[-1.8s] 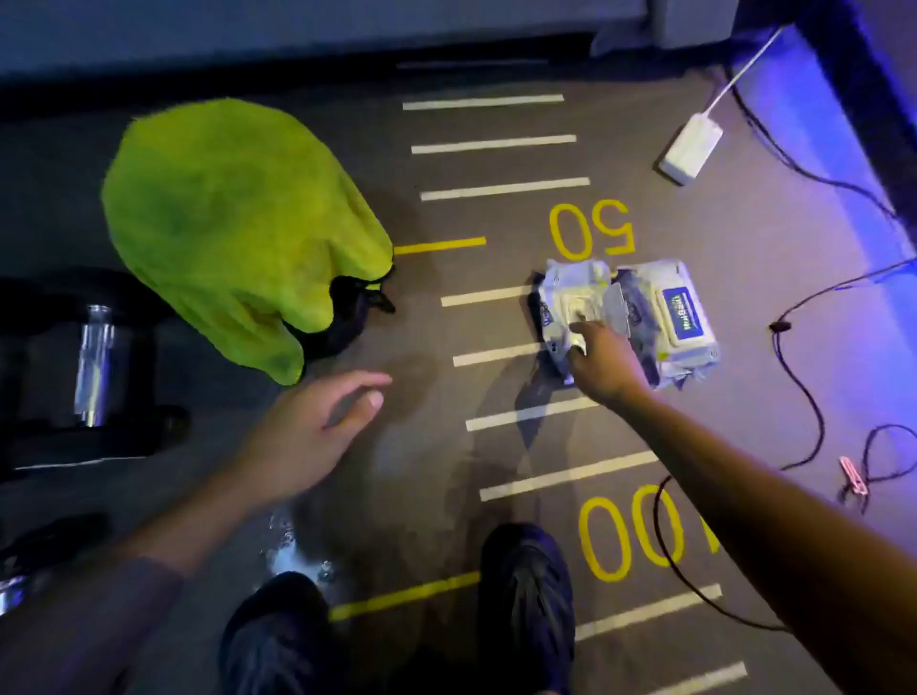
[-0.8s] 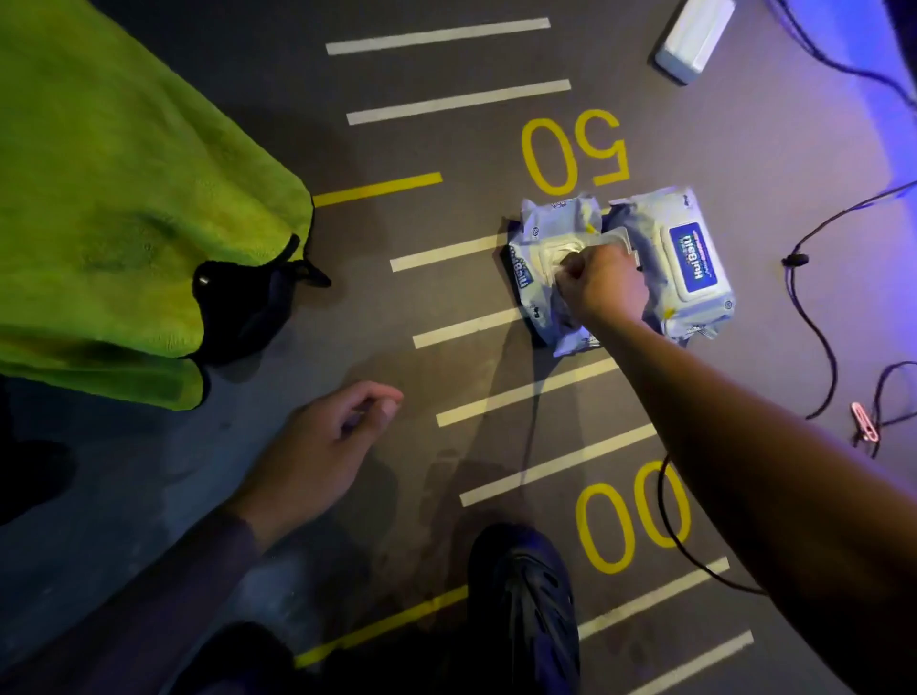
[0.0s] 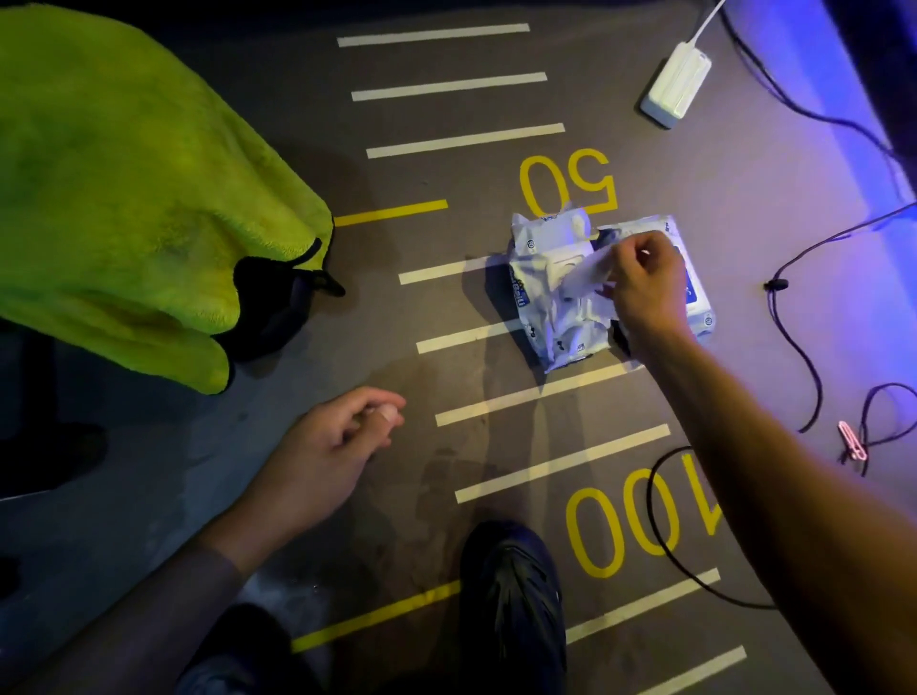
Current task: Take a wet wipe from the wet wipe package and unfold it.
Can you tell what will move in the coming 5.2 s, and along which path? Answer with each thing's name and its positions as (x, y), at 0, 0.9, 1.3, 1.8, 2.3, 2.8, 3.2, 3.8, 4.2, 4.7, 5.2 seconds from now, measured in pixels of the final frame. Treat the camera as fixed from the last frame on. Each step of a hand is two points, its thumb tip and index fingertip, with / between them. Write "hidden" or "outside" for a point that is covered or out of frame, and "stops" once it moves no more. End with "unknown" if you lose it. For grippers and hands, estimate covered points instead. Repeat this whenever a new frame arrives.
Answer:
white wet wipe: (587, 272) (336, 593) (235, 678) (205, 628) (180, 641) outside outside hidden hidden outside outside
left hand: (393, 406)/(410, 405) (342, 639)/(349, 581) (103, 656)/(236, 576) (71, 582)/(144, 601) (103, 663)/(144, 611) outside/(89, 663) unknown
right hand: (613, 246)/(614, 258) (306, 509)/(282, 485) (264, 651)/(232, 638) (222, 666)/(225, 602) (237, 586)/(236, 585) (195, 659)/(181, 601) unknown

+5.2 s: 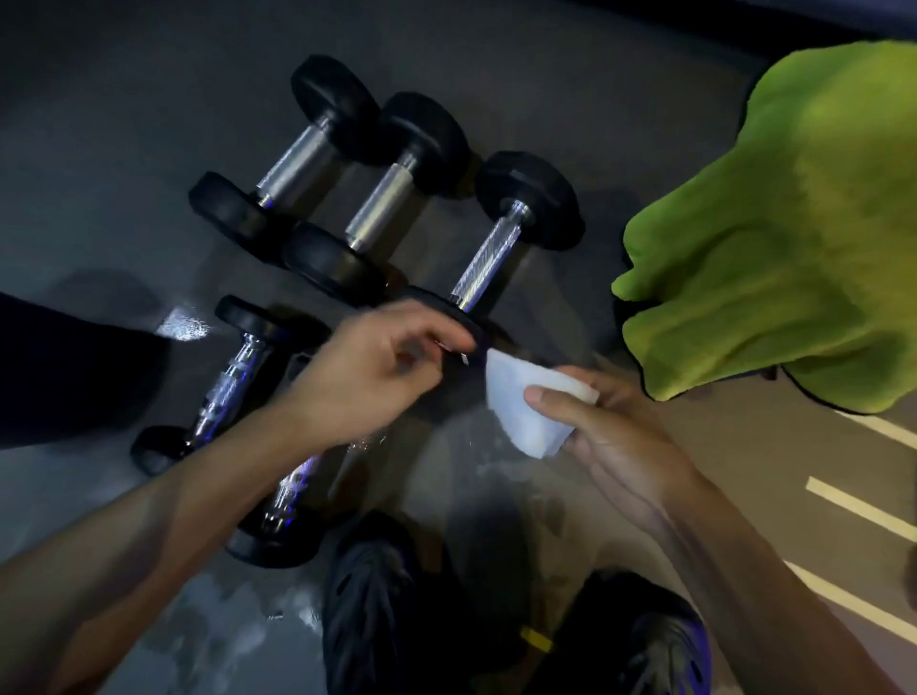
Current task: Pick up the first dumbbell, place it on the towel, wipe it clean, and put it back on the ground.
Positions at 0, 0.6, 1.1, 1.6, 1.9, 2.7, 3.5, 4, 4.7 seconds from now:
white wet wipe: (530, 401) (543, 404) (549, 453) (537, 484) (476, 421) (477, 477) (733, 483) hidden outside
black dumbbell with chrome handle: (487, 259) (478, 261) (478, 353) (467, 460) (458, 456) (480, 428) (561, 436) hidden outside
left hand: (437, 361)/(471, 342) (454, 366)/(431, 283) (458, 448)/(455, 398) (441, 563)/(427, 500) (430, 567)/(421, 499) (468, 405)/(469, 401) (601, 372)/(604, 370) unknown
right hand: (519, 402)/(528, 392) (554, 403)/(551, 394) (570, 457)/(557, 442) (550, 479)/(546, 479) (482, 435)/(473, 435) (493, 479)/(476, 476) (771, 481)/(769, 455) unknown

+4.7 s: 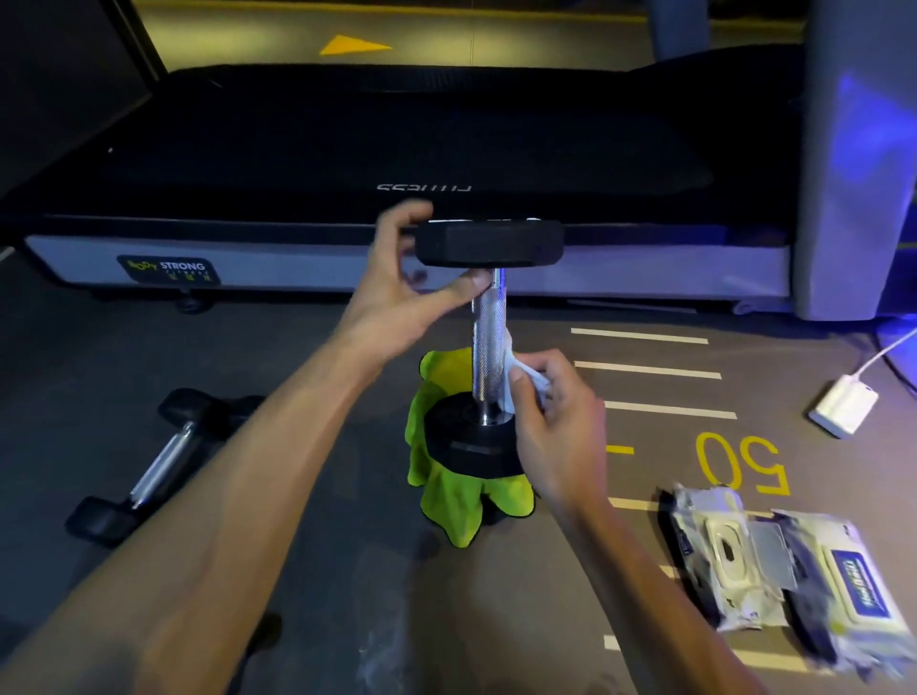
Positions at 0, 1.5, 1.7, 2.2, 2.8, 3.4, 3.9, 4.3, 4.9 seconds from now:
white wet wipe: (521, 375) (507, 317) (542, 303) (492, 309) (493, 326) (519, 409) (455, 422) (463, 428) (479, 409)
left hand: (487, 280)/(444, 217) (548, 204)/(550, 224) (549, 203)/(553, 222) (533, 198)/(543, 216) (542, 207)/(549, 221) (542, 237)/(543, 226) (492, 249)/(501, 226) (487, 255)/(496, 231) (474, 233)/(501, 223)
right hand: (521, 373)/(509, 376) (509, 335)/(500, 326) (549, 339)/(541, 300) (492, 355)/(501, 300) (500, 370)/(504, 311) (520, 422)/(519, 432) (481, 442)/(452, 430) (483, 447)/(456, 429) (494, 422)/(482, 417)

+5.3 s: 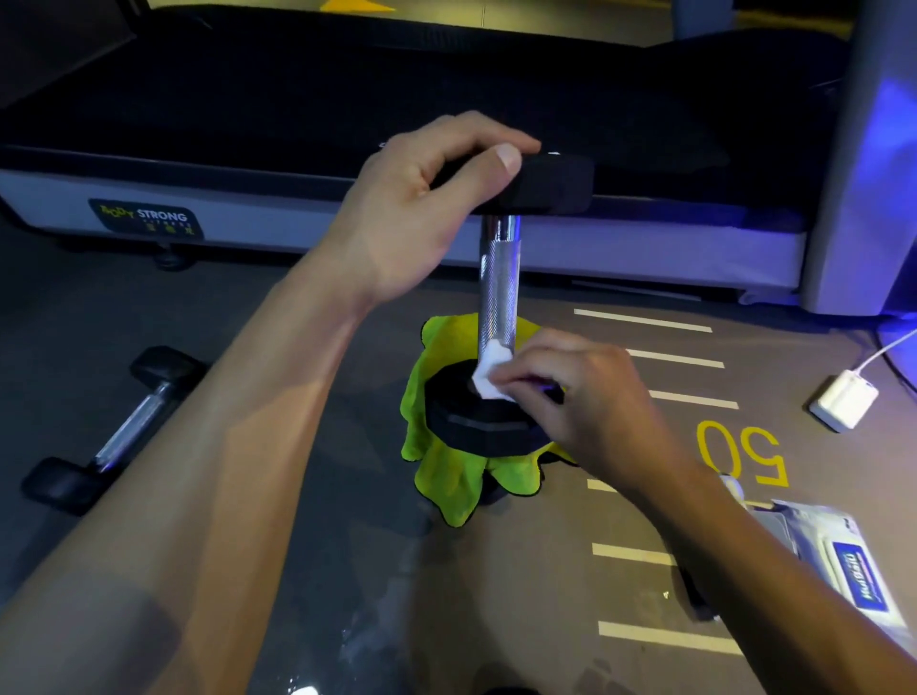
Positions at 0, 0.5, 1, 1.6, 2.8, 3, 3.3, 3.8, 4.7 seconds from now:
white wet wipe: (493, 370) (483, 381) (495, 361) (500, 276) (487, 386) (492, 383) (495, 366) (553, 347) (539, 266)
black dumbbell with chrome handle: (499, 295) (505, 297) (507, 300) (501, 311) (495, 316) (506, 326) (505, 313) (548, 286) (552, 291)
left hand: (507, 145)/(532, 142) (522, 147)/(547, 147) (518, 163)/(548, 161) (511, 154)/(537, 158) (519, 208)/(511, 174) (553, 235)/(545, 194) (564, 232)/(526, 173) (561, 195)/(526, 157) (572, 172)/(564, 145)
right hand: (507, 383)/(498, 380) (506, 399)/(485, 400) (512, 367)/(499, 355) (525, 296)/(506, 265) (496, 398)/(494, 408) (477, 396)/(512, 374) (481, 375)/(483, 352) (536, 352)/(539, 326) (561, 267)/(560, 271)

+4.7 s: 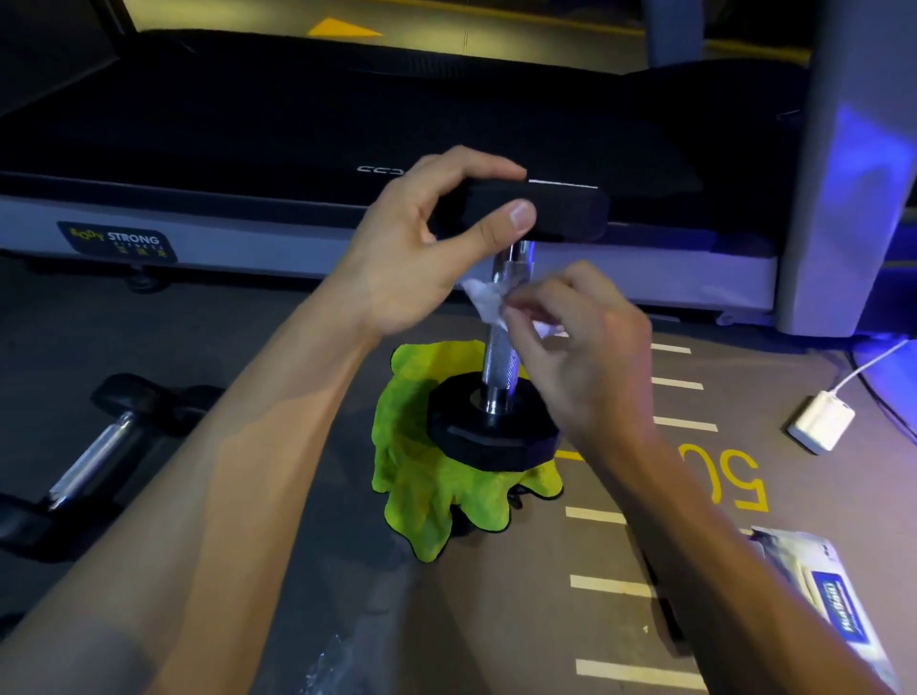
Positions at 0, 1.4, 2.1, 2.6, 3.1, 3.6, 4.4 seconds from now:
white wet wipe: (494, 304) (495, 306) (508, 304) (519, 326) (564, 354) (536, 357) (515, 341)
black dumbbell with chrome handle: (506, 330) (499, 326) (502, 329) (507, 326) (519, 332) (518, 330) (508, 300)
left hand: (520, 213)/(515, 185) (522, 209)/(521, 178) (520, 209)/(516, 181) (524, 212)/(520, 183) (526, 223)/(529, 185) (522, 227)/(518, 189) (537, 204)/(523, 180)
right hand: (516, 304)/(517, 308) (500, 348)/(509, 281) (511, 333)/(523, 282) (526, 341)/(507, 323) (567, 345)/(552, 339) (555, 356)/(548, 345) (481, 341)/(492, 341)

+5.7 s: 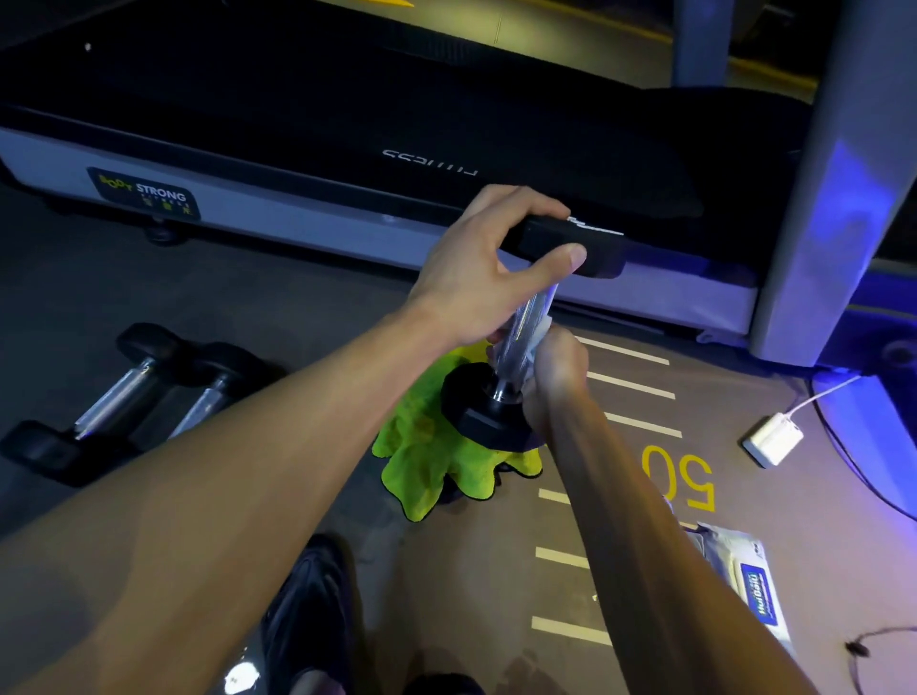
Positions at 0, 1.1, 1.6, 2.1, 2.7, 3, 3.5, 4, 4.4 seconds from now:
white wet wipe: (533, 337) (519, 302) (511, 312) (502, 315) (502, 297) (505, 302) (510, 311) (510, 365) (511, 378)
left hand: (577, 249)/(566, 216) (554, 237)/(544, 206) (555, 241)/(546, 211) (553, 240)/(544, 210) (544, 230)/(535, 203) (548, 228)/(539, 202) (541, 232)/(535, 206) (554, 237)/(545, 212) (554, 255)/(546, 221)
right hand: (526, 338)/(504, 339) (529, 276)/(509, 286) (566, 278)/(521, 292) (545, 281)/(502, 302) (528, 267)/(502, 283) (511, 243)/(496, 260) (533, 265)/(490, 307) (483, 368)/(503, 362) (497, 403)/(490, 382)

